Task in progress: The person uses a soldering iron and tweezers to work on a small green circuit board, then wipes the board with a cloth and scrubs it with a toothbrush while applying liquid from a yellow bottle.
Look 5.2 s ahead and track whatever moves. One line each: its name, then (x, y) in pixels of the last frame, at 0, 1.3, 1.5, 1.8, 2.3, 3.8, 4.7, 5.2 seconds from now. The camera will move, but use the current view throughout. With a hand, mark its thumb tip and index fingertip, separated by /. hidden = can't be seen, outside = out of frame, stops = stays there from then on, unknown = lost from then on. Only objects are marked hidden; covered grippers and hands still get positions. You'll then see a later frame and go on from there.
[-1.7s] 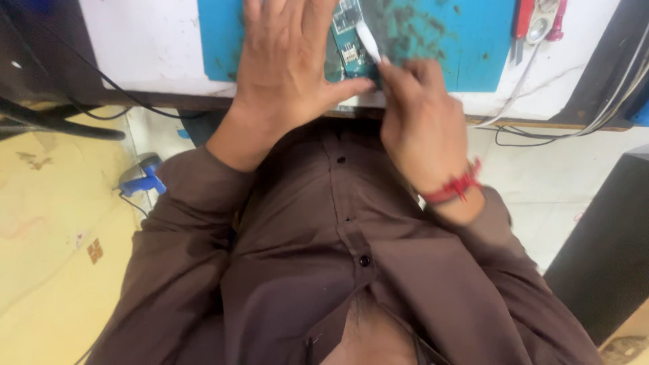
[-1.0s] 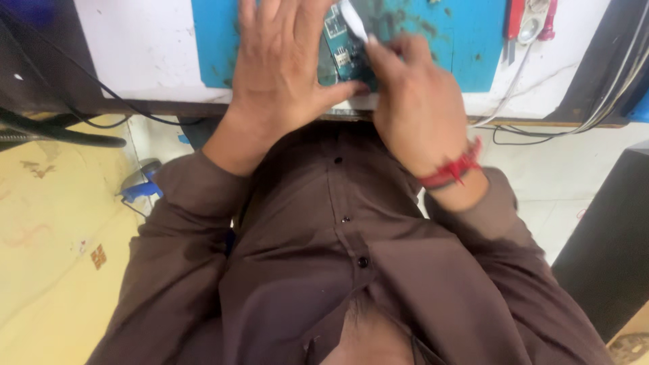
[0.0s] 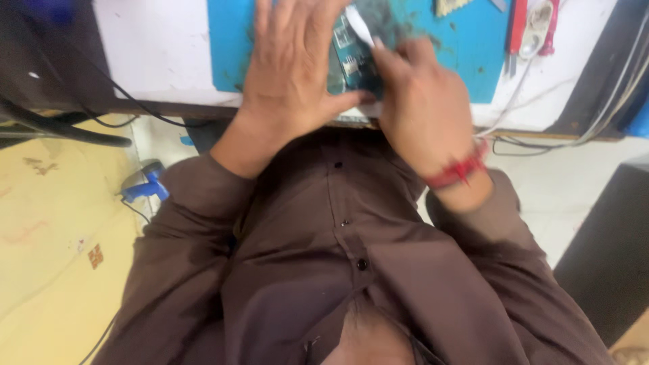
white and red toothbrush: (375, 48) (407, 32) (404, 24) (406, 22) (387, 28) (418, 23) (408, 35) (400, 39)
small green circuit board: (349, 51) (361, 58) (363, 56) (361, 53) (357, 59) (364, 59) stops
left hand: (360, 97)/outside (359, 110)/(356, 2) (362, 109)/(359, 4) (361, 109)/(354, 4) (357, 112)/(349, 1) (360, 112)/(353, 1) (360, 109)/(355, 1) (359, 110)/(356, 7)
right hand: (388, 72)/(371, 41) (417, 43)/(385, 31) (420, 45)/(390, 28) (443, 49)/(411, 37) (424, 44)/(397, 35) (439, 44)/(410, 29) (428, 49)/(406, 40) (420, 60)/(390, 46)

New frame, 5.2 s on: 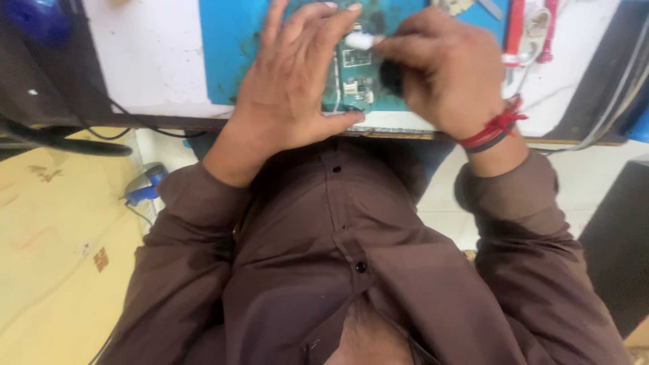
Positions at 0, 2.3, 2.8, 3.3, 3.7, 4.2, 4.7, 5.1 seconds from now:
white and red toothbrush: (391, 45) (381, 35) (380, 41) (384, 15) (424, 18) (399, 36) (375, 42) (358, 37)
small green circuit board: (357, 67) (330, 65) (325, 64) (323, 43) stops
yellow nozzle bottle: hidden hidden hidden (143, 31) (247, 18) (254, 21) (244, 22) (226, 30)
right hand: (413, 64)/(381, 52) (360, 50)/(360, 20) (367, 46)/(367, 20) (354, 8)/(374, 9) (427, 31)/(417, 10) (404, 47)/(387, 23) (387, 49)/(366, 34) (379, 59)/(351, 39)

